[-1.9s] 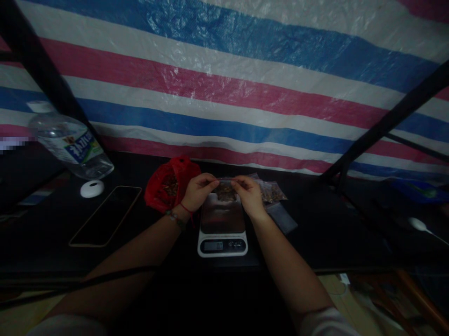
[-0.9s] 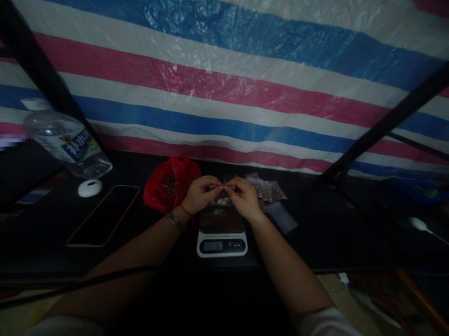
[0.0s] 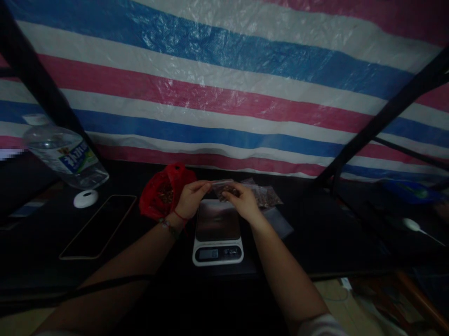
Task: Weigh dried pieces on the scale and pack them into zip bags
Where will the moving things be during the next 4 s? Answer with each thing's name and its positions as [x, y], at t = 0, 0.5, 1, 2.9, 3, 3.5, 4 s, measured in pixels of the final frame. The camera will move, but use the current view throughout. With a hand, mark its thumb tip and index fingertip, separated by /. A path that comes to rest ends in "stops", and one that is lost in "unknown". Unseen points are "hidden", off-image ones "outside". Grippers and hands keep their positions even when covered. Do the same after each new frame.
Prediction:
small clear zip bag: [223, 190] [262, 193] stops
red plastic bag of dried pieces: [165, 192] [165, 192] [170, 192] [174, 196] [175, 196] [178, 196] hidden
small clear measuring cup: hidden [223, 187] [224, 188] [177, 196] [175, 197] [180, 194] [186, 192]
left hand: [210, 185]/[213, 185] [218, 194]/[220, 198] [161, 201]/[162, 199] [167, 178]/[172, 175] [167, 179]/[172, 175] [159, 178]/[166, 172] unknown
right hand: [224, 192]/[223, 186] [267, 183]/[271, 178] [228, 188]/[224, 179] [182, 202]/[184, 196] [180, 202]/[181, 195] [173, 196]/[168, 189] [190, 188]/[186, 184]

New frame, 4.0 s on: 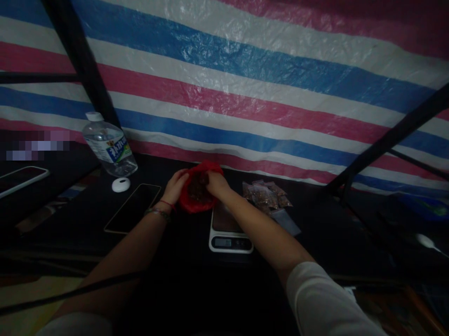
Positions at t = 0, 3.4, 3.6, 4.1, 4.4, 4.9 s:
small clear measuring cup: [206, 186] [240, 198] stops
handful of brown dried pieces: hidden hidden hidden [209, 188] [231, 200] [235, 200]
right hand: [207, 184]/[203, 179] [235, 204]/[233, 194] [236, 203]/[234, 193] [235, 204]/[233, 189] stops

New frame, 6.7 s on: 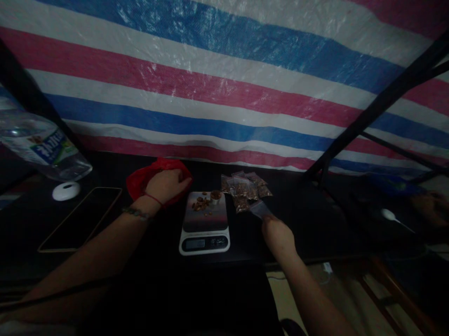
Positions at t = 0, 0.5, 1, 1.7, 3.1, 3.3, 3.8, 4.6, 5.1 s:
small clear zip bag: [261, 211] [273, 211] [200, 185] [199, 175] [186, 185] [186, 185] [186, 186] [190, 191] [190, 192]
left hand: [191, 179]/[181, 183] [191, 180]/[187, 185] [181, 189]/[193, 178] [204, 183]/[207, 181] [196, 190]/[196, 192] [194, 189]/[196, 190] [193, 189]/[194, 191] [197, 192]/[199, 193] [195, 195]/[195, 200]
right hand: [267, 223]/[265, 226] [279, 208]/[276, 210] [215, 175]/[212, 180] [205, 183]/[201, 175] [198, 194]/[191, 187] [200, 193]/[192, 186] [198, 194]/[191, 187] [200, 192]/[195, 190] [199, 194]/[195, 193]

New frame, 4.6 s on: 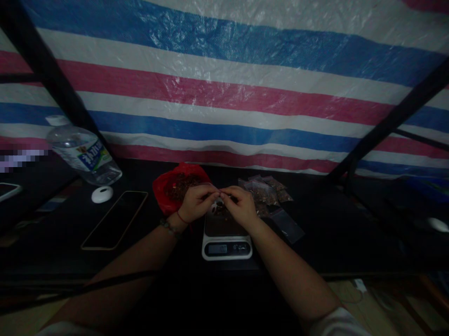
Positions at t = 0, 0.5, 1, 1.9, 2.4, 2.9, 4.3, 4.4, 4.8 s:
small clear measuring cup: hidden hidden hidden hidden hidden [235, 199] [233, 196] [234, 195] [238, 189]
left hand: [219, 195]/[220, 196] [218, 198]/[217, 203] [218, 196]/[218, 201] [220, 198]/[216, 205] [221, 209]/[226, 185] [225, 204]/[223, 184] [231, 212]/[229, 188] [230, 208]/[229, 188] [224, 198]/[222, 183]
right hand: [221, 195]/[216, 193] [220, 197]/[216, 197] [221, 197]/[221, 200] [223, 199]/[215, 194] [217, 205]/[217, 194] [237, 193]/[235, 178] [231, 199]/[228, 187] [232, 198]/[230, 187] [239, 197]/[235, 178]

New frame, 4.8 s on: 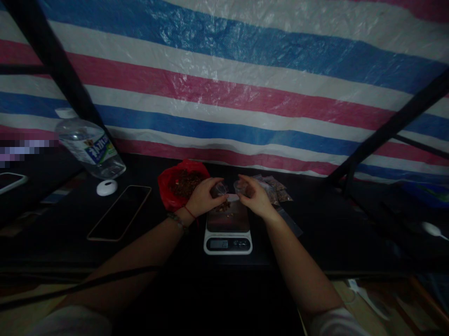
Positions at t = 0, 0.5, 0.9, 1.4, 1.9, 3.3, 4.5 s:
small clear zip bag: [220, 189] [211, 184] [211, 183] [212, 183] [214, 186] [218, 194] [221, 197]
handful of brown dried pieces: [223, 206] [223, 206] [223, 206] [222, 207] [226, 207] [222, 196] [222, 198]
left hand: [226, 196]/[224, 181] [219, 187]/[216, 177] [217, 186]/[216, 177] [218, 186]/[216, 177] [219, 191]/[219, 180] [225, 203]/[227, 189] [225, 204]/[228, 192]
right hand: [241, 195]/[238, 177] [235, 188]/[233, 176] [221, 197]/[219, 197] [218, 209]/[214, 209] [227, 212]/[220, 208] [224, 197]/[217, 194] [228, 195]/[224, 197]

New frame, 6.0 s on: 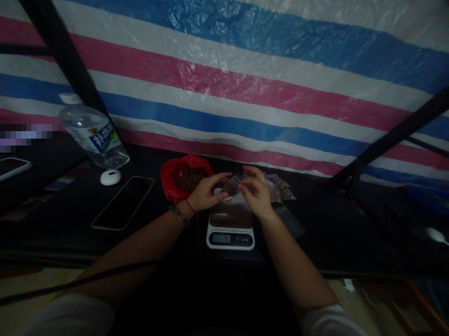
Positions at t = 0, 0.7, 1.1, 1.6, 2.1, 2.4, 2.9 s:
small clear zip bag: [232, 186] [237, 188] [231, 191] [232, 192] [229, 196] [231, 195] [233, 187]
handful of brown dried pieces: [231, 189] [236, 193] [231, 194] [232, 195] [228, 200] [231, 198] [232, 192]
left hand: [230, 195]/[233, 176] [231, 192]/[231, 189] [228, 183]/[226, 181] [228, 183]/[226, 183] [231, 187]/[231, 187] [229, 185]/[228, 184] [225, 182]/[225, 180]

